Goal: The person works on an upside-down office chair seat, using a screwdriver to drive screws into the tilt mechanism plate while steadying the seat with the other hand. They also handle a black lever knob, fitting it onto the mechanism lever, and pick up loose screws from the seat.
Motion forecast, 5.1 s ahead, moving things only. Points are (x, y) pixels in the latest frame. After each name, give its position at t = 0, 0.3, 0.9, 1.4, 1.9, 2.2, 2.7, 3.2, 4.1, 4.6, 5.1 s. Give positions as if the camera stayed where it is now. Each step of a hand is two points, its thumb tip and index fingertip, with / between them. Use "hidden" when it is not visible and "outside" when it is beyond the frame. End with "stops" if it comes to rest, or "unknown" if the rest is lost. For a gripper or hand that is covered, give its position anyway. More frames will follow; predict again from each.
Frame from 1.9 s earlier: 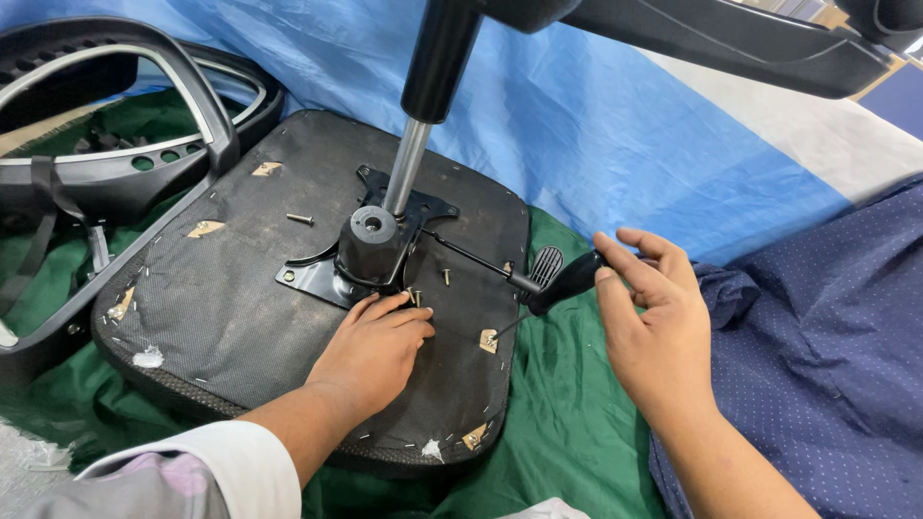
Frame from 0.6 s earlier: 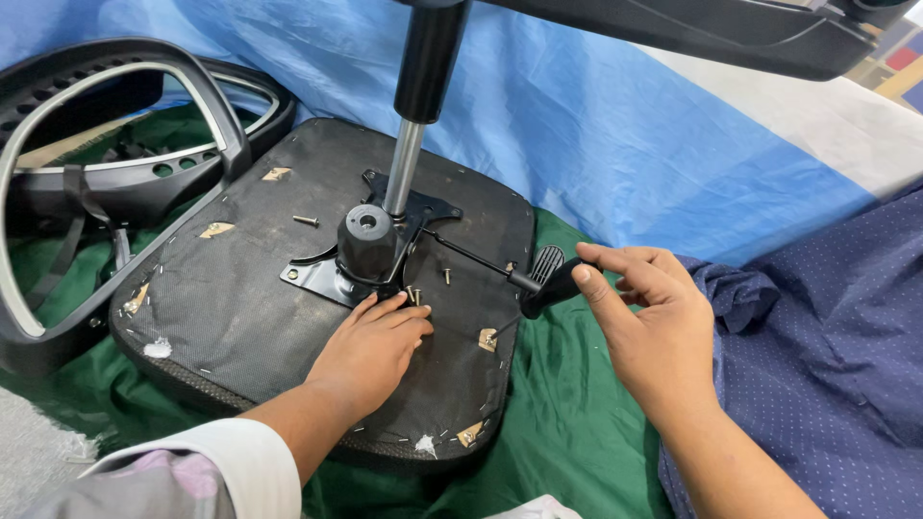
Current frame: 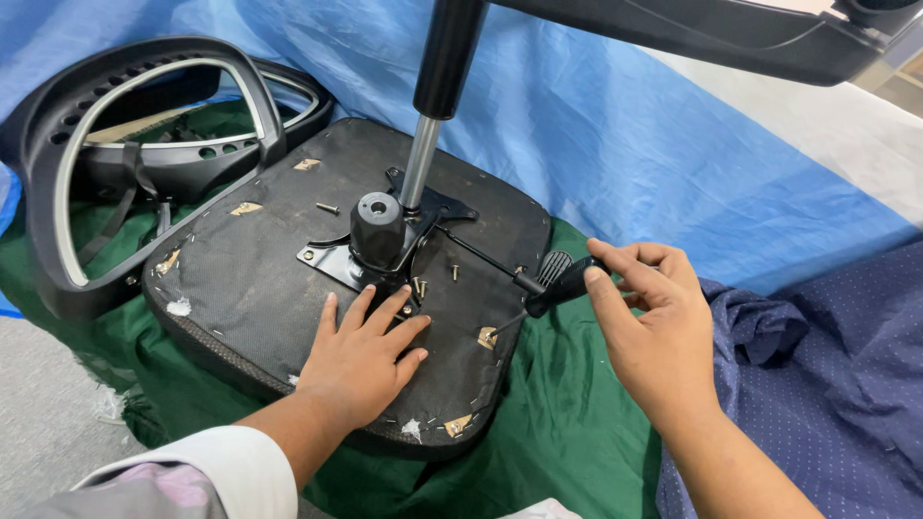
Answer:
left hand: (422, 355)/(427, 313) (414, 351)/(412, 315) (408, 353)/(414, 316) (414, 369)/(414, 319) (419, 378)/(414, 321) (413, 380)/(415, 326) (408, 375)/(414, 331) (406, 377)/(411, 333) (403, 375)/(411, 330) stops
right hand: (594, 275)/(595, 242) (603, 275)/(597, 243) (588, 287)/(581, 256) (584, 280)/(584, 251) (580, 272)/(582, 245) (588, 272)/(584, 235) (585, 274)/(588, 234) (584, 269)/(587, 233) (582, 276)/(579, 245) stops

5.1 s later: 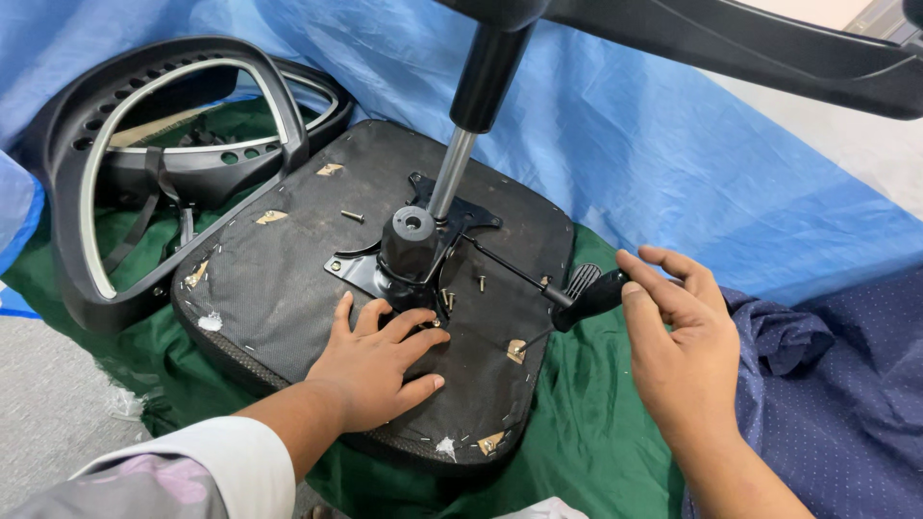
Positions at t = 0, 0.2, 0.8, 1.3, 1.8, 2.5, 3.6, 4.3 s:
left hand: (436, 386)/(444, 336) (435, 377)/(442, 336) (427, 366)/(436, 333) (421, 365)/(433, 328) (418, 365)/(430, 330) (418, 365)/(430, 330) (404, 356)/(427, 332) (404, 349)/(425, 334)
right hand: (630, 287)/(624, 256) (623, 283)/(624, 259) (613, 289)/(625, 256) (615, 290)/(629, 257) (603, 292)/(622, 251) (630, 288)/(630, 255) (612, 295)/(619, 268) (630, 295)/(626, 257)

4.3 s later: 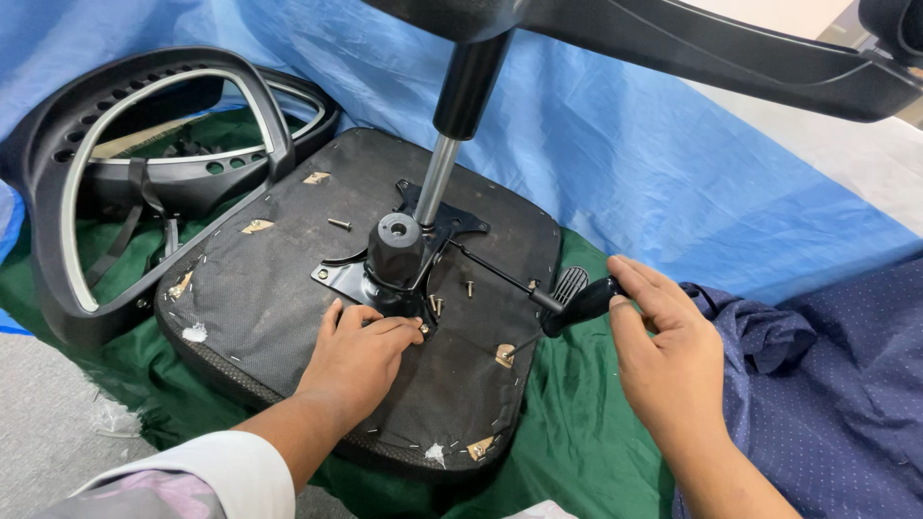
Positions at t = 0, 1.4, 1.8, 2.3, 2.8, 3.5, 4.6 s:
black-handled screwdriver: (568, 311) (567, 313) (567, 311) (567, 313) (566, 311) (566, 329) (540, 328)
right hand: (615, 295)/(611, 258) (614, 292)/(608, 260) (610, 294)/(608, 257) (620, 293)/(610, 263) (609, 290)/(607, 260) (587, 301)/(622, 298) (531, 344)/(551, 315)

